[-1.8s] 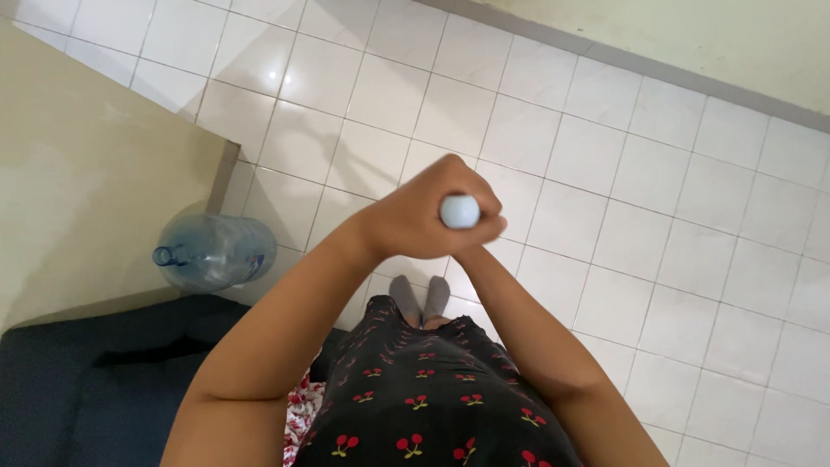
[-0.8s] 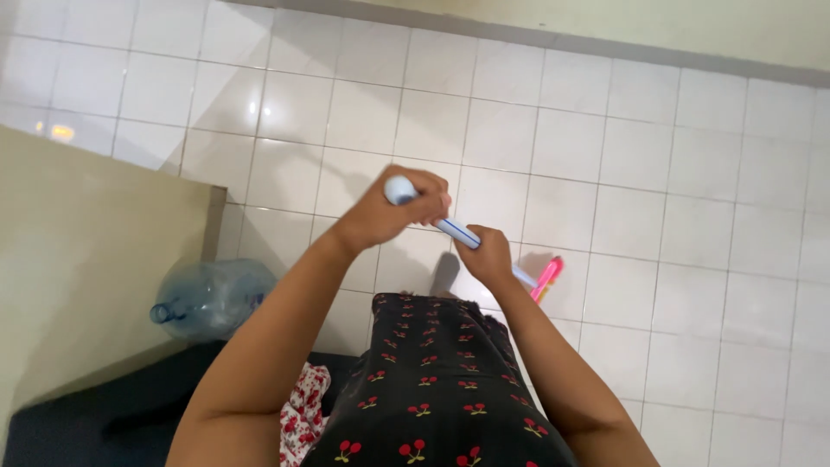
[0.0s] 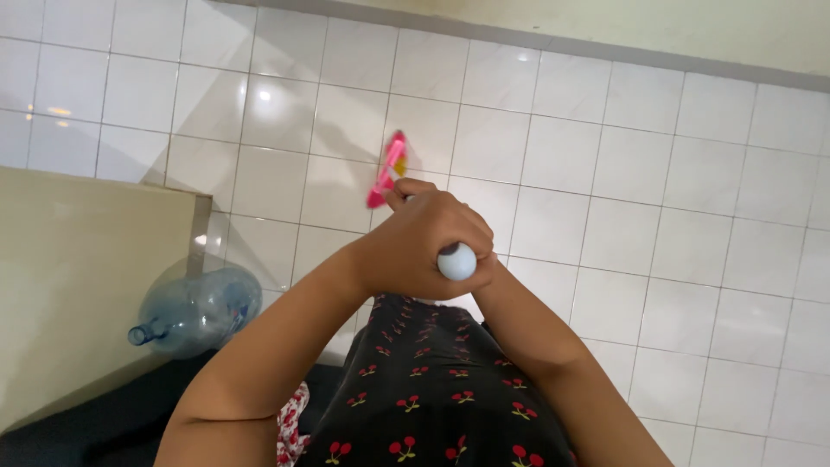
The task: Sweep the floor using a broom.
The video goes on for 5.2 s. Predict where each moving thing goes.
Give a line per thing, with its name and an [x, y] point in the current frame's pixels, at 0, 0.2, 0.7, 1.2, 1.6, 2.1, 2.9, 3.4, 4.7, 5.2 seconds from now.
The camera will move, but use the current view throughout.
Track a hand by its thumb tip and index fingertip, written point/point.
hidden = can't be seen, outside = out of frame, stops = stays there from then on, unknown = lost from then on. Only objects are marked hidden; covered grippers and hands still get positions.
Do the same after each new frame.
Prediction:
pink broom with light blue handle: [409, 197] [446, 244] [510, 227] [498, 207] [379, 191] [255, 118] [574, 13] outside [131, 20] [212, 65]
left hand: [487, 272]/[452, 266] [506, 256]/[463, 246] [513, 207]/[477, 221] [487, 208]/[458, 214] [418, 179]/[363, 173] [264, 61]/[205, 72] outside outside outside outside
right hand: [387, 216]/[389, 212] [399, 207]/[404, 213] [487, 230]/[493, 234] [484, 206]/[489, 208] [358, 173]/[363, 165] [317, 124]/[322, 108] [552, 46]/[559, 59] [534, 36]/[542, 44] [224, 52]/[217, 43] [241, 108]/[251, 110]

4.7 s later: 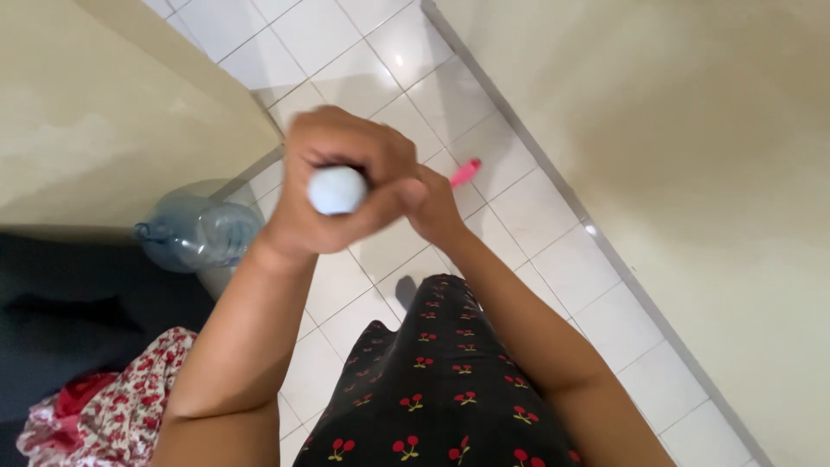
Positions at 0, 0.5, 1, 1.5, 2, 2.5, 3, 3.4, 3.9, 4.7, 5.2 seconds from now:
pink broom with light blue handle: [340, 189] [369, 214] [353, 177] [240, 221] [346, 229] [351, 118] [439, 102] [433, 65] [447, 43] outside outside
left hand: [417, 182]/[364, 205] [371, 179]/[349, 207] [355, 248]/[321, 246] [226, 233]/[208, 246] [336, 231]/[301, 241] [283, 30]/[257, 84] [441, 17]/[419, 44] outside/[437, 8] outside outside outside
right hand: [388, 193]/[390, 180] [364, 206]/[370, 210] [352, 174]/[362, 175] [289, 255]/[285, 241] [342, 206]/[335, 193] [350, 150]/[349, 138] [426, 127]/[428, 129] [404, 88]/[419, 78] [434, 81]/[434, 84] [379, 31]/[375, 25] outside

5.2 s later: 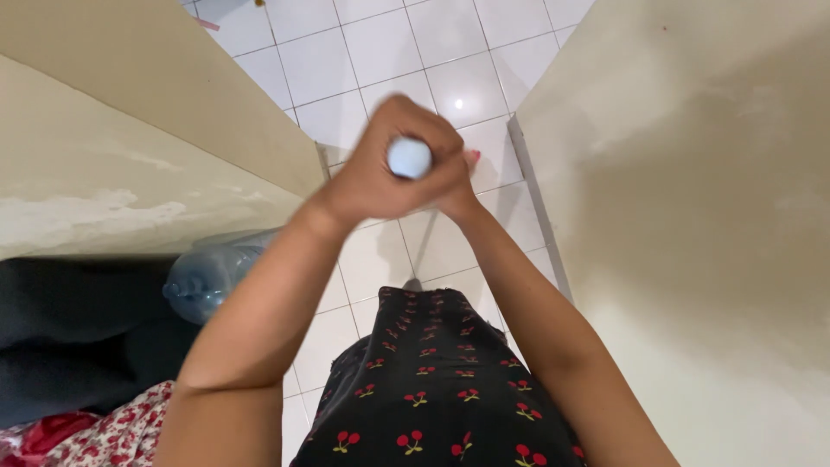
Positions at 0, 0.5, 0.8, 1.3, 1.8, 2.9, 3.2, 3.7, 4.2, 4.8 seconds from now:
pink broom with light blue handle: [410, 158] [398, 192] [409, 164] [352, 196] [266, 287] [375, 163] [375, 180] [390, 123] [421, 129] [384, 52]
left hand: [464, 155]/[425, 172] [434, 95]/[411, 118] [442, 99]/[408, 125] [321, 121]/[273, 172] [324, 198]/[321, 225] [338, 102]/[344, 137] [355, 66]/[337, 127] [414, 60]/[394, 103] [452, 76]/[439, 101] outside/[385, 22]
right hand: [409, 175]/[414, 157] [377, 195]/[390, 207] [392, 170]/[394, 168] [336, 222]/[326, 214] [279, 256]/[278, 271] [376, 187]/[370, 184] [360, 206]/[349, 190] [387, 194]/[374, 180] [392, 142]/[388, 133] [391, 83]/[396, 100]

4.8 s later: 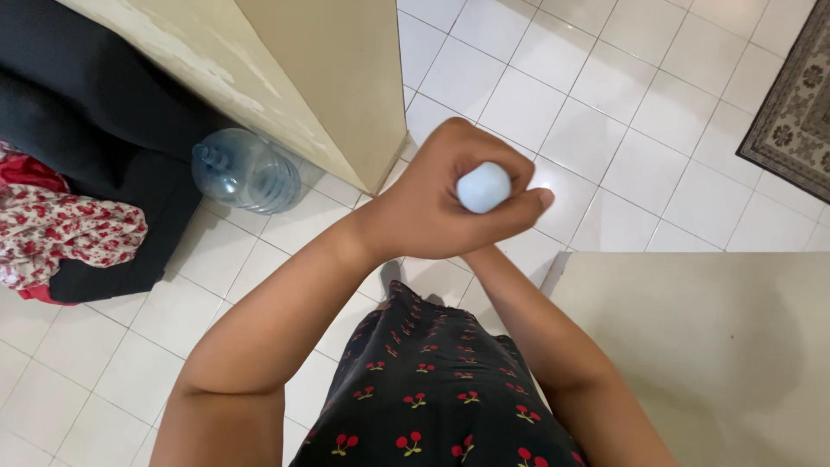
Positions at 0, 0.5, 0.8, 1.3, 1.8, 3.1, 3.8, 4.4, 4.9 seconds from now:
pink broom with light blue handle: [482, 188] [475, 188] [455, 174] [435, 132] [510, 77] [622, 4] outside outside outside
left hand: [540, 199]/[480, 214] [485, 195]/[455, 200] [463, 174]/[439, 174] [446, 112]/[402, 110] [541, 32]/[506, 46] outside outside outside outside
right hand: [479, 190]/[470, 206] [485, 197]/[473, 202] [457, 165]/[451, 169] [439, 130]/[445, 136] [431, 117]/[432, 99] [547, 42]/[534, 39] [598, 39]/[596, 59] [611, 19]/[599, 26] outside

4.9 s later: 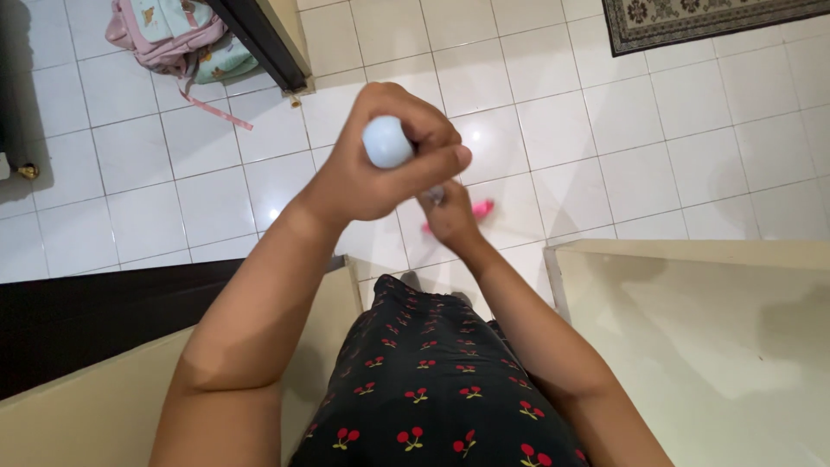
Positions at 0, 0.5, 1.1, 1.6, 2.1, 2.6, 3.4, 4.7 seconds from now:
pink broom with light blue handle: [436, 195] [437, 191] [428, 192] [451, 180] [505, 153] [527, 82] [514, 26] outside
left hand: [463, 158]/[404, 177] [479, 206]/[432, 207] [449, 140]/[408, 152] [495, 188]/[446, 186] [552, 90]/[496, 118] [614, 42]/[566, 64] outside outside
right hand: [415, 187]/[417, 178] [417, 193]/[422, 186] [415, 191]/[416, 184] [422, 182]/[420, 174] [471, 158]/[475, 146] [501, 111]/[502, 104] [463, 70]/[459, 73] [203, 55]/[193, 49]

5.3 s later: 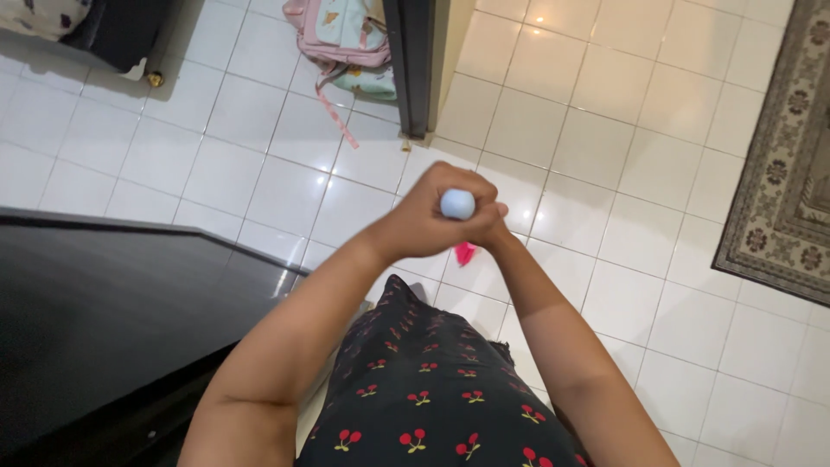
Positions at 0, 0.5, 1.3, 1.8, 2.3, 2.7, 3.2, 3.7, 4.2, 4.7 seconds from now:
pink broom with light blue handle: [456, 205] [468, 204] [591, 244] [680, 198] [717, 189] [733, 151] [734, 190] [742, 81] [754, 26] outside
left hand: [503, 210]/[462, 216] [553, 201]/[507, 212] [690, 253]/[650, 258] outside/[788, 202] outside/[817, 191] outside outside outside outside outside
right hand: [440, 217]/[444, 205] [449, 196]/[461, 181] [556, 230]/[559, 228] [611, 188]/[609, 181] [616, 202]/[607, 178] [666, 164]/[678, 159] [667, 202]/[666, 218] [661, 126]/[655, 120] [704, 33]/[690, 26] [607, 35]/[604, 27]

